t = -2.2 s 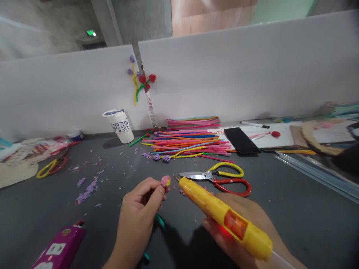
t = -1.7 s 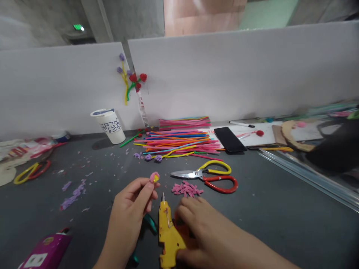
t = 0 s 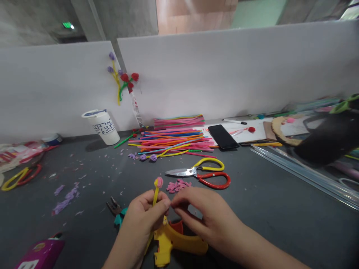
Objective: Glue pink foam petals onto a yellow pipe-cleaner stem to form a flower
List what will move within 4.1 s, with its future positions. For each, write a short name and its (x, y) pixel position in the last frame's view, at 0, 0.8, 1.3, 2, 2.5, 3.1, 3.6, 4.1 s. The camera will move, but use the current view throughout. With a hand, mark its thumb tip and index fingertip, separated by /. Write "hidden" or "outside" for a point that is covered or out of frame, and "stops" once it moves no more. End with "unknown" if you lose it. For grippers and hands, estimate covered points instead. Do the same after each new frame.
yellow pipe-cleaner stem with pink flower head: (159, 182) (165, 189) (164, 186) (174, 196) (175, 199) (173, 198) (175, 198) (175, 200)
small pink foam petal: (171, 205) (175, 215) (176, 205) (178, 195) (177, 198) (176, 198) (175, 197) (176, 200)
left hand: (171, 198)/(168, 207) (176, 209)/(169, 219) (173, 199)/(171, 213) (170, 205)/(172, 222) (171, 209)/(177, 218) (169, 207)/(175, 207) (170, 207)/(177, 212) (170, 212)/(179, 210)
right hand: (178, 210)/(171, 213) (174, 209)/(178, 217) (178, 205)/(180, 210) (177, 196)/(181, 202) (181, 197)/(182, 203) (180, 198)/(183, 206) (182, 204)/(180, 207) (182, 207)/(179, 209)

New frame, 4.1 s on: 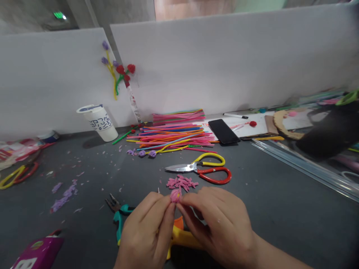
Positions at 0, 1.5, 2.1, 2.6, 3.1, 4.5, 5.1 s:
yellow pipe-cleaner stem with pink flower head: (176, 197) (176, 206) (175, 206) (176, 206) (176, 206) (176, 208) (176, 211)
left hand: (170, 209)/(180, 206) (167, 215)/(182, 207) (168, 215)/(180, 216) (169, 215)/(179, 217) (170, 217)/(180, 218) (166, 214)/(174, 204) (171, 214)/(176, 214)
right hand: (183, 204)/(180, 206) (184, 219)/(174, 201) (191, 216)/(184, 220) (188, 214)/(180, 209) (186, 220)/(177, 216) (179, 208)/(173, 209) (180, 212)/(169, 210)

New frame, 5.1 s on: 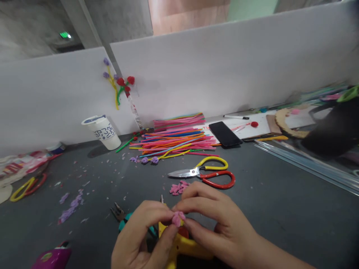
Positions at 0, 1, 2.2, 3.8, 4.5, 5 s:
yellow hot glue gun: (178, 246) (178, 246) (171, 243) (202, 208) (200, 209) (198, 214)
yellow pipe-cleaner stem with pink flower head: (178, 219) (179, 218) (162, 191) (148, 185) stops
left hand: (174, 223)/(178, 222) (173, 216)/(174, 216) (165, 196)/(164, 199) (146, 192)/(148, 198) stops
right hand: (183, 220)/(172, 219) (183, 217)/(172, 218) (183, 249)/(182, 233) (187, 217)/(173, 197) (185, 219)/(174, 213) (184, 220)/(189, 233)

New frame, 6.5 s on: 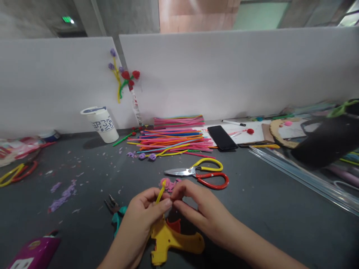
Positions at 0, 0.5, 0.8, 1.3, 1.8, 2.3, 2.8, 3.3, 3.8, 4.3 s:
yellow pipe-cleaner stem with pink flower head: (164, 183) (162, 183) (163, 184) (162, 182) (163, 183) (163, 183) (172, 192) (173, 195) stops
left hand: (173, 197)/(173, 200) (174, 196)/(171, 201) (176, 197)/(173, 198) (175, 196)/(174, 195) (174, 196)/(174, 198) (175, 197)/(175, 197) (169, 199)/(177, 198) (170, 203)/(175, 209) (170, 202)/(179, 206) (170, 203)/(180, 202)
right hand: (175, 201)/(172, 203) (172, 201)/(173, 203) (171, 202)/(173, 204) (171, 199)/(175, 204) (173, 196)/(176, 202) (175, 194)/(177, 201) (180, 194)/(184, 201) (178, 193)/(181, 201) (184, 192)/(183, 198) (182, 202)/(179, 205)

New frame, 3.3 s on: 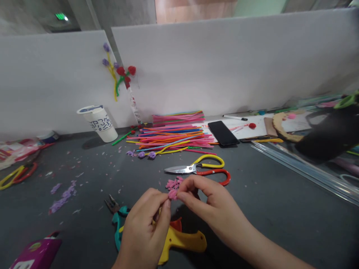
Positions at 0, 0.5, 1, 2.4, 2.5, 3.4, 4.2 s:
left hand: (169, 202)/(175, 208) (170, 202)/(179, 205) (170, 202)/(180, 202) (170, 209)/(176, 216) (170, 210)/(176, 216) (171, 210)/(176, 218) (176, 204)/(175, 209)
right hand: (177, 193)/(180, 201) (184, 192)/(183, 198) (181, 202)/(178, 205) (184, 206)/(178, 208) (183, 207)/(179, 209) (182, 205)/(176, 206) (182, 203)/(176, 203)

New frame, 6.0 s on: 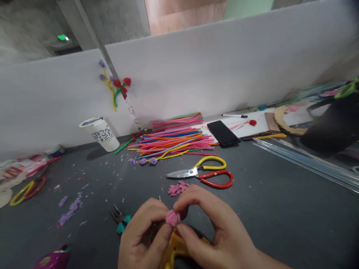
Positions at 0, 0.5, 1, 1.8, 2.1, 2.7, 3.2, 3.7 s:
yellow hot glue gun: (174, 247) (174, 247) (174, 247) (174, 247) (166, 240) (194, 201) (196, 208) (192, 208)
yellow pipe-cleaner stem with pink flower head: (173, 218) (173, 229) (173, 229) (151, 186) (153, 185) (141, 184) (145, 185) (145, 185)
left hand: (174, 219)/(179, 225) (172, 235)/(175, 230) (173, 231)/(177, 232) (156, 192)/(157, 190) (153, 191)/(158, 190) (140, 187)/(146, 196) (143, 191)/(151, 200) (144, 190)/(151, 201)
right hand: (185, 221)/(176, 219) (183, 229)/(176, 228) (185, 227)/(175, 228) (185, 224)/(184, 217) (184, 250)/(178, 239) (184, 213)/(177, 220) (185, 218)/(174, 198) (181, 218)/(171, 214)

